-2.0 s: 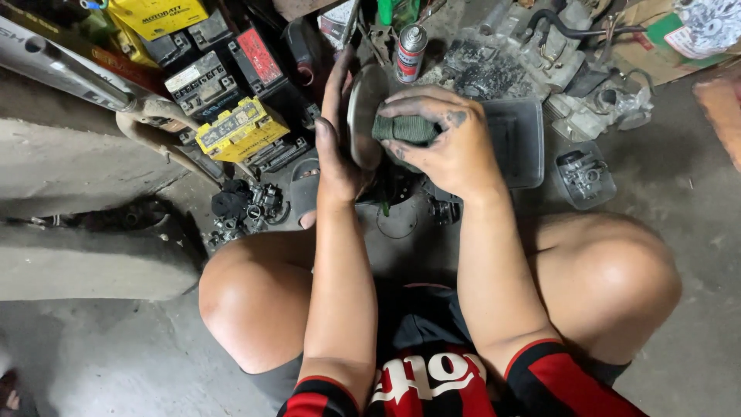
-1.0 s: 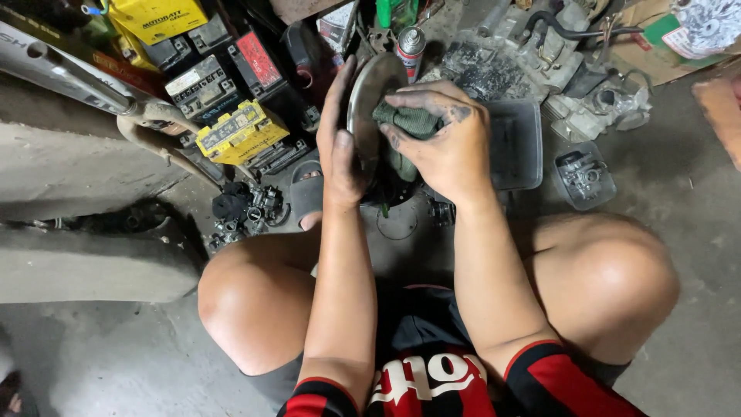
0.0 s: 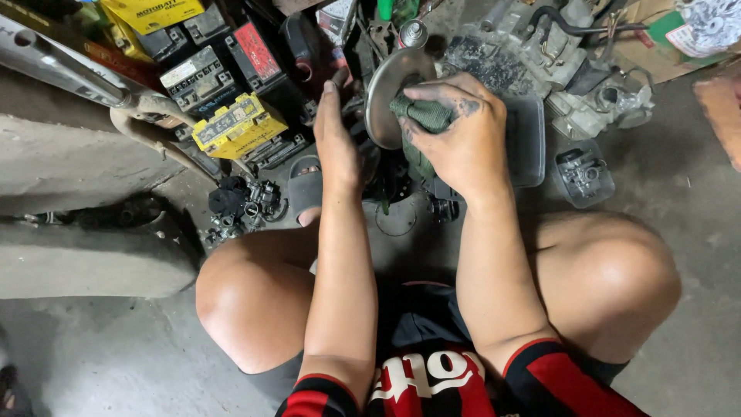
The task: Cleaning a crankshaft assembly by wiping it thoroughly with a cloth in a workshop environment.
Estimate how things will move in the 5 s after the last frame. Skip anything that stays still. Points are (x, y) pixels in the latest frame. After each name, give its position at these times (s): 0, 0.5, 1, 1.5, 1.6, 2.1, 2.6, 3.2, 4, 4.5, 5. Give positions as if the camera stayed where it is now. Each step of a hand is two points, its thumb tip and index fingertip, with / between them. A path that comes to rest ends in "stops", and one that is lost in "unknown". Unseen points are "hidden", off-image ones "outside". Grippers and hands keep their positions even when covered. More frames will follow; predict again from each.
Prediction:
metal pulley disc with shaft: (397, 98) (377, 119) (373, 113) (364, 114) (364, 117) (355, 115) (357, 118) (355, 118) (365, 115) stops
dark green cloth: (421, 118) (406, 134) (405, 143) (410, 144) (406, 143) (419, 121) (428, 140) (425, 134) (429, 151) (428, 149) (429, 143)
left hand: (326, 90)/(350, 72) (349, 93)/(379, 83) (373, 135)/(371, 75) (363, 134)/(349, 63) (367, 139)/(340, 63) (338, 133)/(330, 62) (352, 143)/(350, 70) (346, 134)/(348, 71) (348, 152)/(350, 57) (367, 143)/(347, 60) (303, 121)/(345, 46)
right hand: (406, 125)/(412, 93) (390, 142)/(387, 120) (402, 123)/(401, 95) (409, 131)/(402, 95) (414, 114)/(410, 92) (434, 109)/(429, 84) (433, 133)/(428, 103) (427, 135)/(418, 102) (433, 129)/(436, 107) (427, 129)/(429, 104) (434, 129)/(433, 105)

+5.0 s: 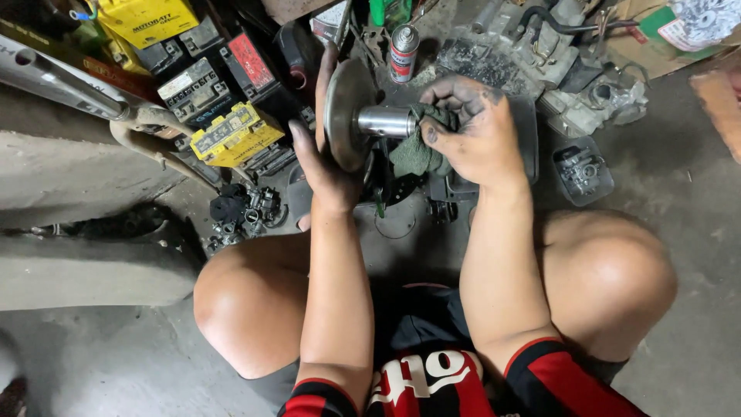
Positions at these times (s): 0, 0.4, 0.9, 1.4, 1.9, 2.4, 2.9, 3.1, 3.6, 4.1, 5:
metal pulley disc with shaft: (357, 118) (358, 117) (365, 101) (358, 101) (369, 94) (365, 112) (379, 112) (373, 112) (349, 98) (336, 89) (332, 89)
dark green cloth: (421, 144) (424, 156) (431, 128) (425, 135) (436, 140) (426, 146) (443, 132) (439, 131) (424, 138) (422, 89) (350, 146)
left hand: (295, 126)/(335, 51) (343, 151)/(345, 58) (295, 120)/(345, 42) (354, 91)/(341, 37) (292, 65)/(353, 27) (365, 143)/(342, 46) (291, 96)/(352, 40) (324, 85)/(355, 42) (320, 122)/(304, 36) (268, 104)/(287, 30) (262, 108)/(293, 47)
right hand: (426, 129)/(424, 106) (430, 127)/(427, 105) (438, 113)/(442, 88) (426, 100)/(431, 76) (428, 106)/(437, 76) (425, 111)/(425, 93) (433, 125)/(434, 106) (430, 124)/(431, 102) (434, 98)/(435, 75) (434, 76)/(438, 54) (343, 150)/(329, 141)

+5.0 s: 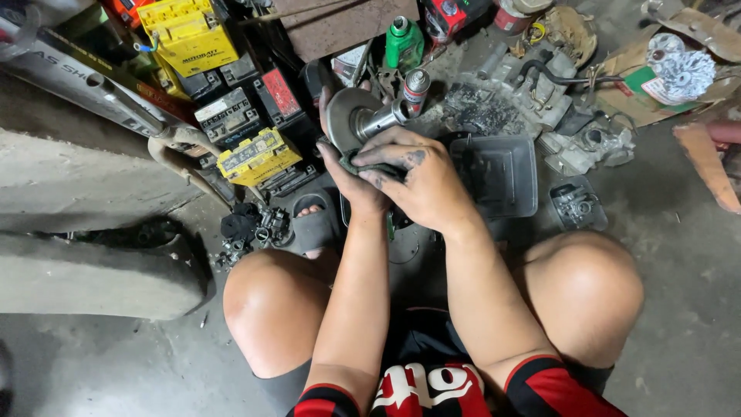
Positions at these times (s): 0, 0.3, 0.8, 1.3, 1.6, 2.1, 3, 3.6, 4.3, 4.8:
metal pulley disc with shaft: (359, 123) (354, 130) (394, 154) (406, 179) (402, 173) (394, 151) (364, 128) (355, 127) stops
dark green cloth: (373, 169) (394, 163) (419, 139) (427, 147) (420, 147) (422, 133) (399, 165) (415, 159) (396, 174) (401, 154)
left hand: (301, 135)/(330, 89) (296, 149)/(310, 96) (335, 120)/(392, 104) (385, 129)/(425, 150) (389, 136)/(420, 153) (355, 131)/(393, 94) (305, 136)/(334, 93) (295, 141)/(313, 95) (300, 140)/(310, 94) (291, 142)/(307, 98)
right hand: (366, 173)/(356, 164) (394, 166)/(385, 155) (425, 146)/(415, 136) (416, 139)/(417, 125) (406, 153)/(397, 136) (425, 130)/(420, 111) (394, 166)/(390, 148) (413, 156)/(398, 146) (391, 173)/(378, 169) (401, 154)/(389, 138)

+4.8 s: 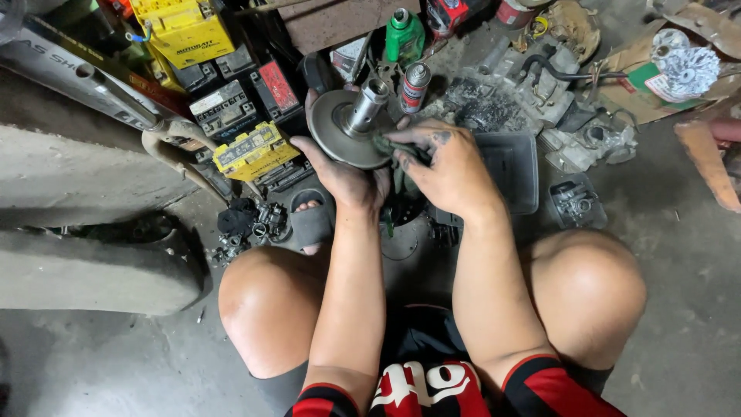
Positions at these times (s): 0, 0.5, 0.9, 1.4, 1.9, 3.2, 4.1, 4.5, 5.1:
metal pulley disc with shaft: (353, 125) (358, 128) (346, 128) (366, 130) (370, 137) (405, 155) (369, 165) (397, 105) (405, 98)
dark green cloth: (401, 154) (391, 165) (404, 155) (423, 146) (416, 170) (435, 143) (419, 158) (435, 137) (439, 146)
left hand: (288, 141)/(304, 96) (304, 135)/(319, 88) (288, 142)/(305, 92) (363, 137)/(340, 78) (353, 150)/(337, 80) (393, 169)/(389, 89) (279, 146)/(333, 75) (391, 139)/(404, 137) (407, 151)/(414, 121)
right hand: (401, 154)/(388, 137) (386, 168)/(374, 154) (404, 152)/(397, 140) (424, 132)/(410, 112) (435, 146)/(422, 127) (445, 124)/(434, 110) (417, 160)/(418, 131) (431, 123)/(441, 110) (444, 120)/(452, 111)

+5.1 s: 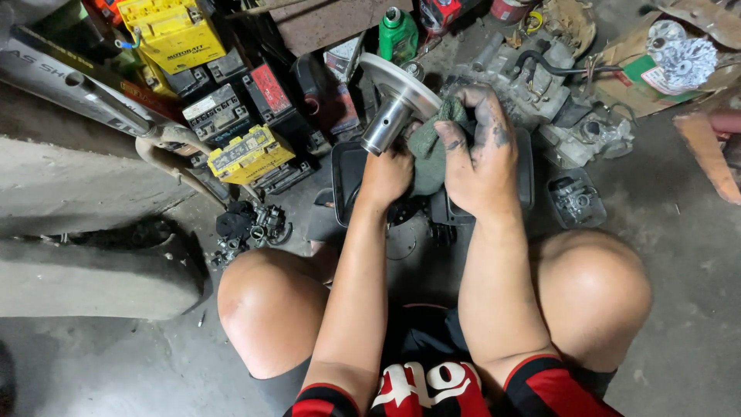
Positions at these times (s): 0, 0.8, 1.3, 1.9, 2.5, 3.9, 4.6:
metal pulley disc with shaft: (398, 95) (407, 88) (378, 107) (378, 127) (401, 150) (396, 146) (392, 141)
dark green cloth: (433, 144) (444, 126) (416, 150) (435, 161) (412, 194) (437, 172) (439, 154)
left hand: (403, 148)/(409, 118) (339, 106)/(392, 111) (338, 107)/(377, 123) (336, 117)/(367, 145) (375, 127)/(374, 172) (353, 127)/(366, 165) (345, 122)/(369, 155)
right hand: (437, 117)/(446, 108) (439, 110)/(459, 97) (416, 136)/(424, 124) (426, 164)/(420, 153) (397, 140)/(403, 135) (429, 151)/(429, 145) (443, 141)/(440, 125)

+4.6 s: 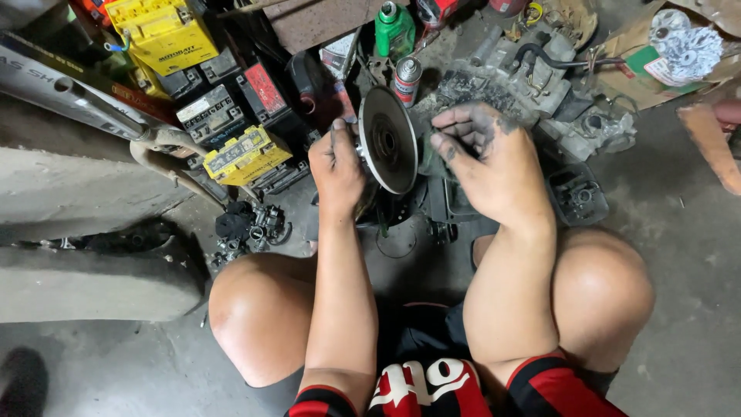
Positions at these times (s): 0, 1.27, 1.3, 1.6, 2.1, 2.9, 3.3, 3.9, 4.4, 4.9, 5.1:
metal pulley disc with shaft: (386, 140) (372, 136) (370, 138) (377, 143) (384, 143) (392, 147) (388, 145) (371, 135) (387, 147) (384, 138) (384, 136)
dark green cloth: (434, 153) (403, 162) (406, 161) (411, 152) (429, 156) (432, 129) (422, 140) (389, 135) (405, 119) (419, 191) (420, 197)
left hand: (338, 123)/(363, 155) (325, 126)/(351, 151) (324, 126)/(351, 150) (327, 129)/(349, 155) (336, 128)/(362, 139) (335, 130)/(368, 148) (338, 129)/(371, 139) (332, 127)/(360, 158) (349, 133)/(365, 163) (331, 129)/(360, 153) (329, 126)/(366, 147)
right hand: (437, 140)/(435, 123) (418, 160)/(414, 141) (420, 155)/(416, 136) (426, 165)/(403, 147) (443, 158)/(421, 135) (446, 133)/(445, 102) (427, 134)/(429, 117) (406, 170)/(375, 163) (420, 162)/(396, 118) (430, 191)/(421, 181) (436, 188)/(423, 182)

